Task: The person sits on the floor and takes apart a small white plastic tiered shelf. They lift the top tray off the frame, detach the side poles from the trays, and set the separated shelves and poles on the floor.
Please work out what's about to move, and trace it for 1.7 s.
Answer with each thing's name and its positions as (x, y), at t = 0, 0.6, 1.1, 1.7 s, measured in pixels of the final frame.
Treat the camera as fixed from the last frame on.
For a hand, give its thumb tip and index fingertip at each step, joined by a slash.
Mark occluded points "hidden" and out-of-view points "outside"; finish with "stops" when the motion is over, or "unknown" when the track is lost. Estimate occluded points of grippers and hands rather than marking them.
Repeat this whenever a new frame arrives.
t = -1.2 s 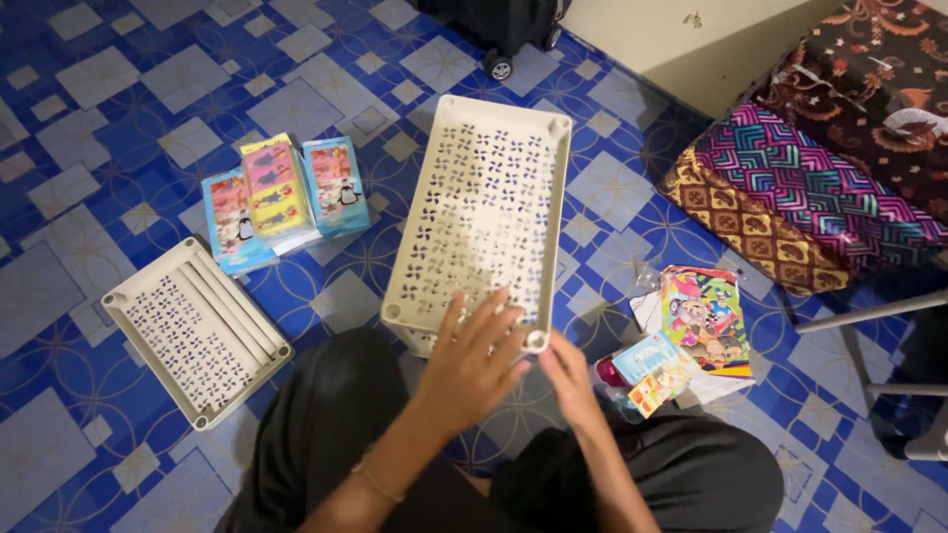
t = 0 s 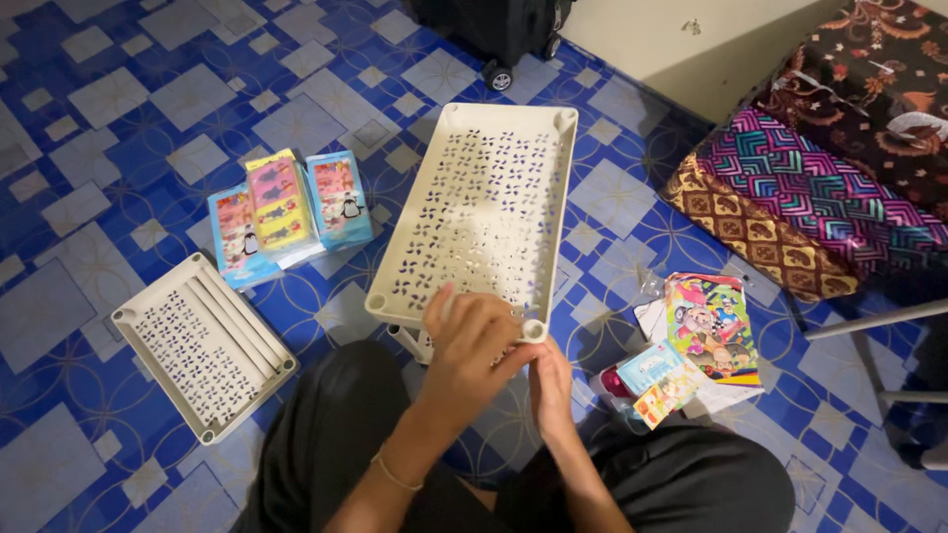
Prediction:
white perforated plastic tray: (477, 219) (450, 250) (396, 242) (209, 275)
left hand: (539, 347)/(520, 333) (477, 371)/(452, 359) (435, 393)/(410, 349) (136, 353)/(151, 332)
right hand: (548, 356)/(521, 344) (562, 262)/(556, 231) (469, 287)/(504, 228) (276, 309)/(294, 227)

